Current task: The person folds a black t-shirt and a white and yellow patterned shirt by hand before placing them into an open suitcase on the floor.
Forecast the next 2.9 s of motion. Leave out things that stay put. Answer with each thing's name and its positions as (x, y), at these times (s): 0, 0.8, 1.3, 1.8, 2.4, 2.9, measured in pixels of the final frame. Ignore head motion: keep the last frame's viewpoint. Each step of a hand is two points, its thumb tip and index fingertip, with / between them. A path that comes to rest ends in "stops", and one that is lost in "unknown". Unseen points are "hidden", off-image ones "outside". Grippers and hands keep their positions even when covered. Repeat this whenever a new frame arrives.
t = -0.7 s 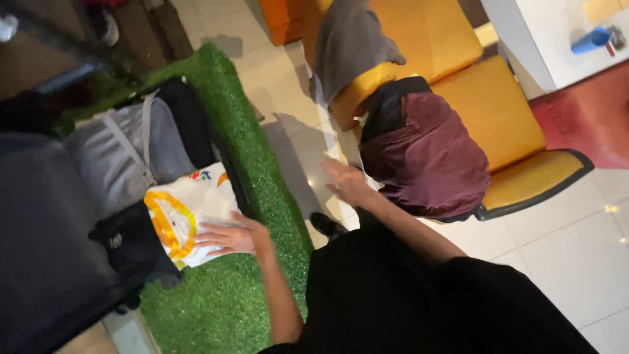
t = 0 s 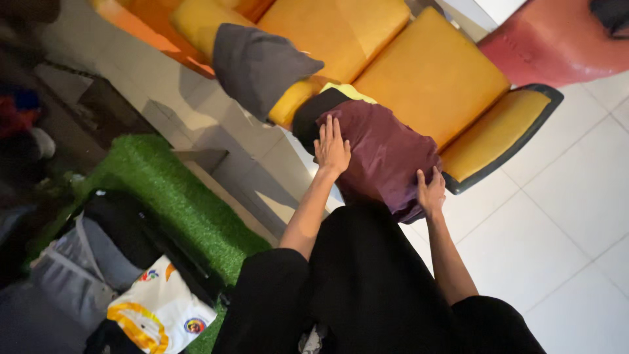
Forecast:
maroon shirt: (381, 157) (371, 186) (326, 300) outside outside outside
left hand: (348, 143)/(334, 120) (286, 197)/(289, 193) (349, 313)/(336, 285) outside outside outside
right hand: (420, 170)/(437, 165) (422, 188)/(427, 172) (334, 321)/(323, 292) outside (227, 353)/outside (245, 319)/(230, 308)

